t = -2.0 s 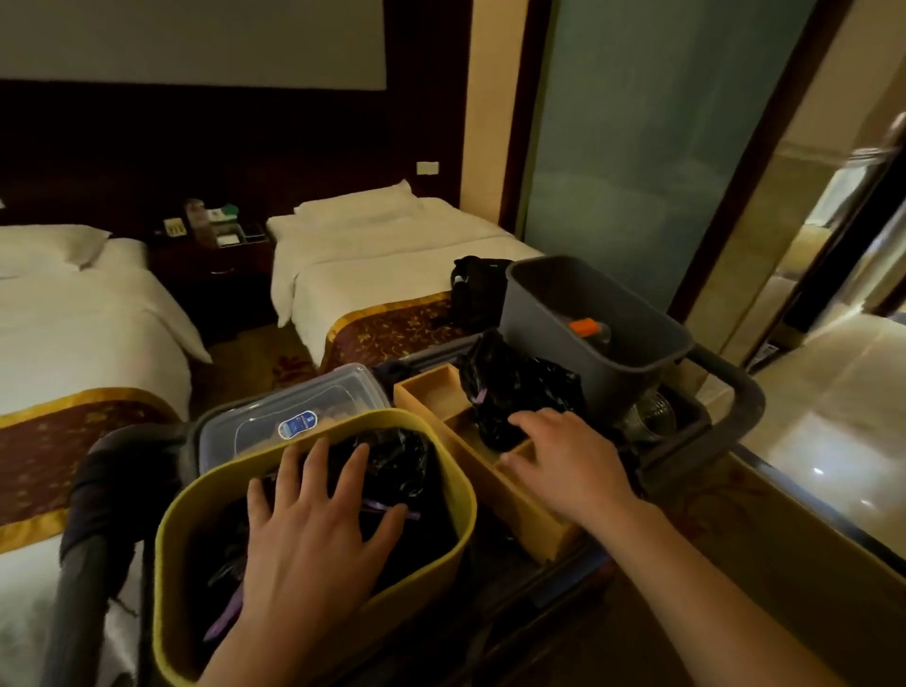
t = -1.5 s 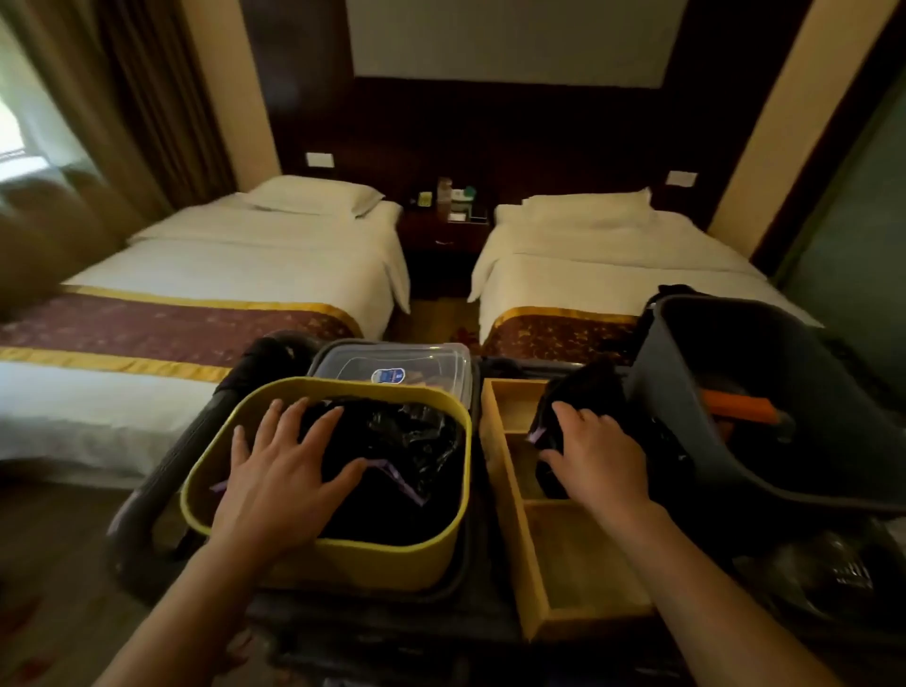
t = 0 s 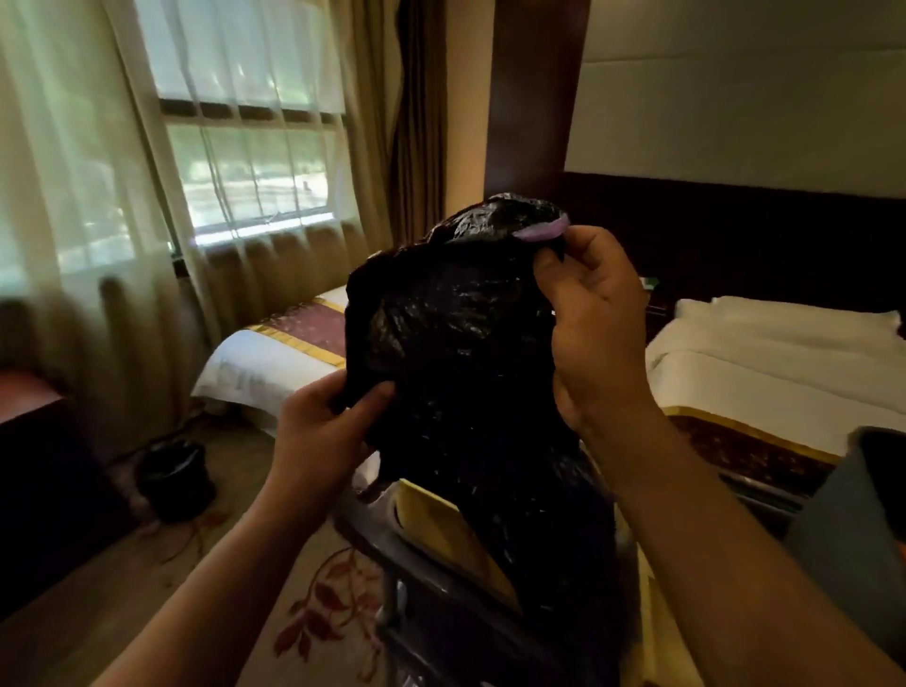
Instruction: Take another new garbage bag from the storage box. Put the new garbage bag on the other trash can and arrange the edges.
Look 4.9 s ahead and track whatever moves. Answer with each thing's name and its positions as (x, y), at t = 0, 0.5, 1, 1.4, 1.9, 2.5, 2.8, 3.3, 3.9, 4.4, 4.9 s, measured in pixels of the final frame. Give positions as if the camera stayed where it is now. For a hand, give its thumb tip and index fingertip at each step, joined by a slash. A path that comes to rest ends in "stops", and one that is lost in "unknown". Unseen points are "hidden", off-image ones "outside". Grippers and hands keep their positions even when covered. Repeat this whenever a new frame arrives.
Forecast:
black plastic garbage bag: (467, 382) (164, 630) outside outside outside hidden hidden hidden hidden hidden hidden
left hand: (389, 388)/(396, 380) outside outside outside unknown
right hand: (539, 246)/(528, 237) (266, 418)/(257, 412) outside outside outside unknown

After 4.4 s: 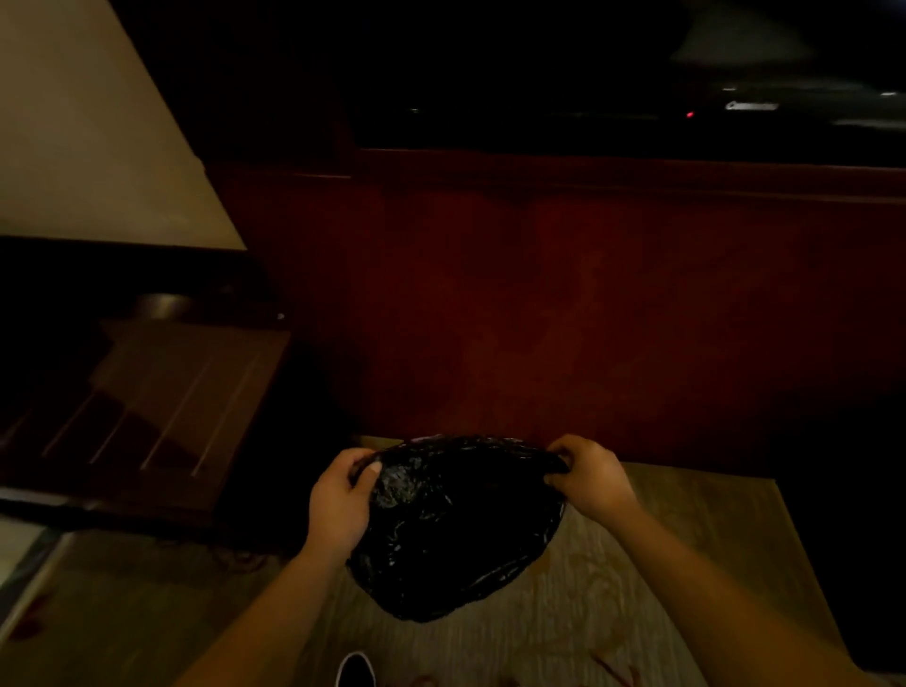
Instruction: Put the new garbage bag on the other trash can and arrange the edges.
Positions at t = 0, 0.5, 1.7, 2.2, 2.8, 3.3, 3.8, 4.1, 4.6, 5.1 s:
black plastic garbage bag: (453, 524) (368, 511) (391, 497) (382, 490) (398, 487) (399, 491) (398, 496) (399, 497) (391, 498) (391, 499)
left hand: (378, 461)/(378, 456) (321, 470)/(323, 458) (342, 470)/(345, 467) (342, 459)/(343, 454) (399, 503)/(404, 492) (390, 507)/(393, 497) (387, 503)/(387, 483) (389, 525)/(383, 481) (391, 523)/(384, 479) (388, 504)/(376, 470)
right hand: (547, 474)/(545, 456) (452, 450)/(445, 444) (423, 447)/(422, 432) (394, 497)/(390, 481) (413, 497)/(402, 476) (415, 498)/(409, 495) (416, 489)/(405, 481) (430, 470)/(426, 463) (418, 485)/(417, 487) (413, 499)/(403, 493)

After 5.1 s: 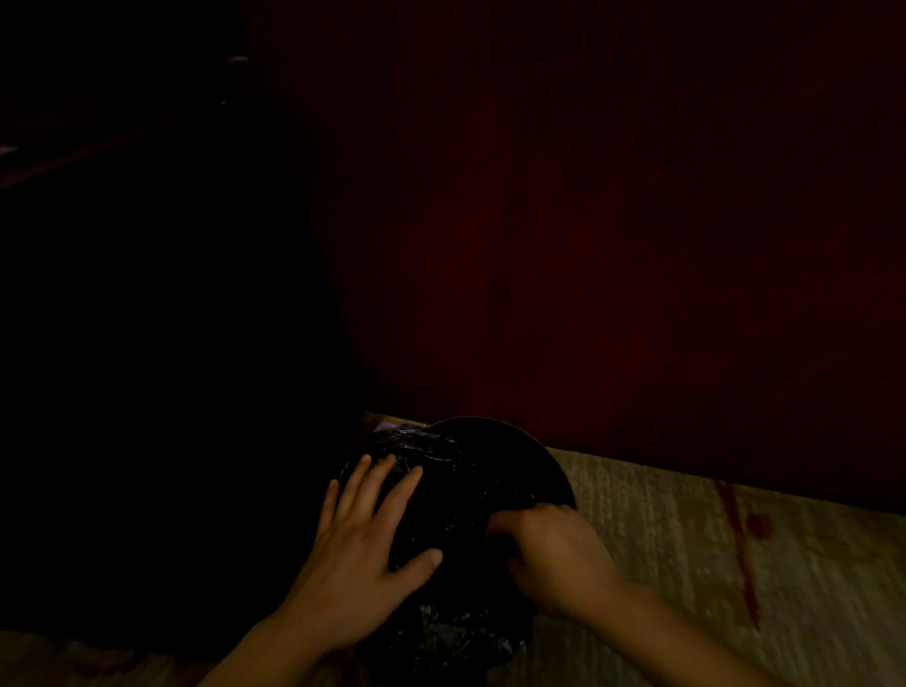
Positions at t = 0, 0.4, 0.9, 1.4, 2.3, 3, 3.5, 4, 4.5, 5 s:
black plastic garbage bag: (450, 541) (453, 549) (462, 540) (481, 534) (493, 528) (491, 527) (491, 523) (504, 527) (504, 532) (505, 543)
left hand: (446, 553)/(418, 456) (454, 573)/(410, 467) (463, 574)/(406, 466) (465, 572)/(405, 466) (445, 501)/(405, 436) (450, 466)/(431, 409) (445, 464)/(423, 412) (441, 488)/(401, 431) (435, 489)/(399, 435) (433, 491)/(398, 441)
right hand: (508, 546)/(477, 527) (553, 627)/(560, 631) (548, 617)/(526, 618) (604, 558)/(588, 561) (564, 424)/(573, 432) (545, 435)/(532, 424) (563, 439)/(552, 429) (584, 495)/(576, 473) (606, 552)/(590, 490) (614, 557)/(606, 562)

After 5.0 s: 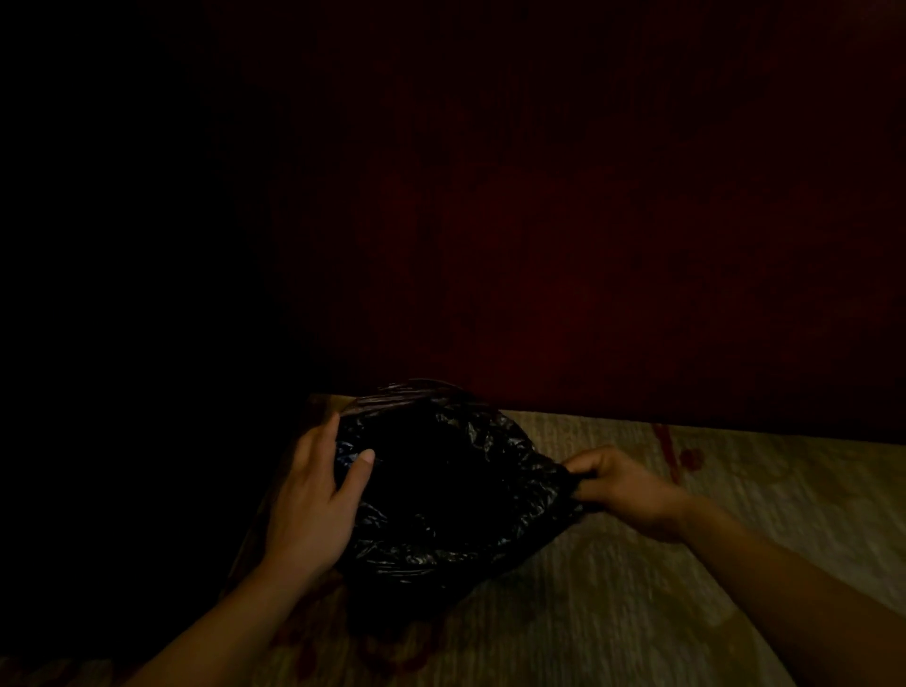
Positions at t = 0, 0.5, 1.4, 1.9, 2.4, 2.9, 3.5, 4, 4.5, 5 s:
black plastic garbage bag: (446, 496) (446, 488) (449, 493) (431, 508) (441, 514) (449, 500) (448, 502) (436, 494) (431, 493) (427, 491)
left hand: (367, 452)/(332, 409) (367, 451)/(330, 405) (366, 461)/(326, 407) (345, 408)/(347, 414) (381, 500)/(356, 415) (378, 500)/(350, 417) (375, 500)/(352, 425) stops
right hand: (553, 497)/(546, 502) (567, 416)/(532, 426) (540, 448)/(530, 432) (518, 484)/(513, 480) (533, 574)/(517, 454) (564, 517)/(550, 500) (561, 525)/(562, 504) (544, 486)/(547, 492) (547, 500)/(523, 490) (539, 486)/(532, 497)

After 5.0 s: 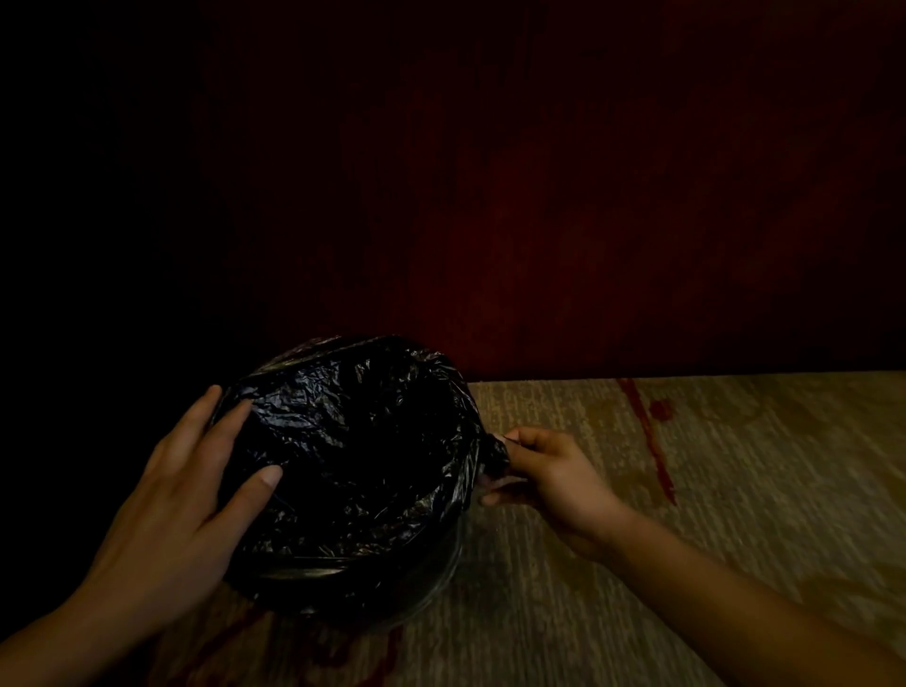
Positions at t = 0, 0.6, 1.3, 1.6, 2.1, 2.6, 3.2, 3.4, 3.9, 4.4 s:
right hand: (493, 443)/(487, 458) (482, 445)/(474, 440) (488, 441)/(476, 446) (481, 450)/(480, 439) (479, 445)/(473, 463) (467, 452)/(462, 451) (462, 447)/(459, 452) (457, 469)/(459, 449) (471, 460)/(465, 453) (473, 473)/(466, 460)

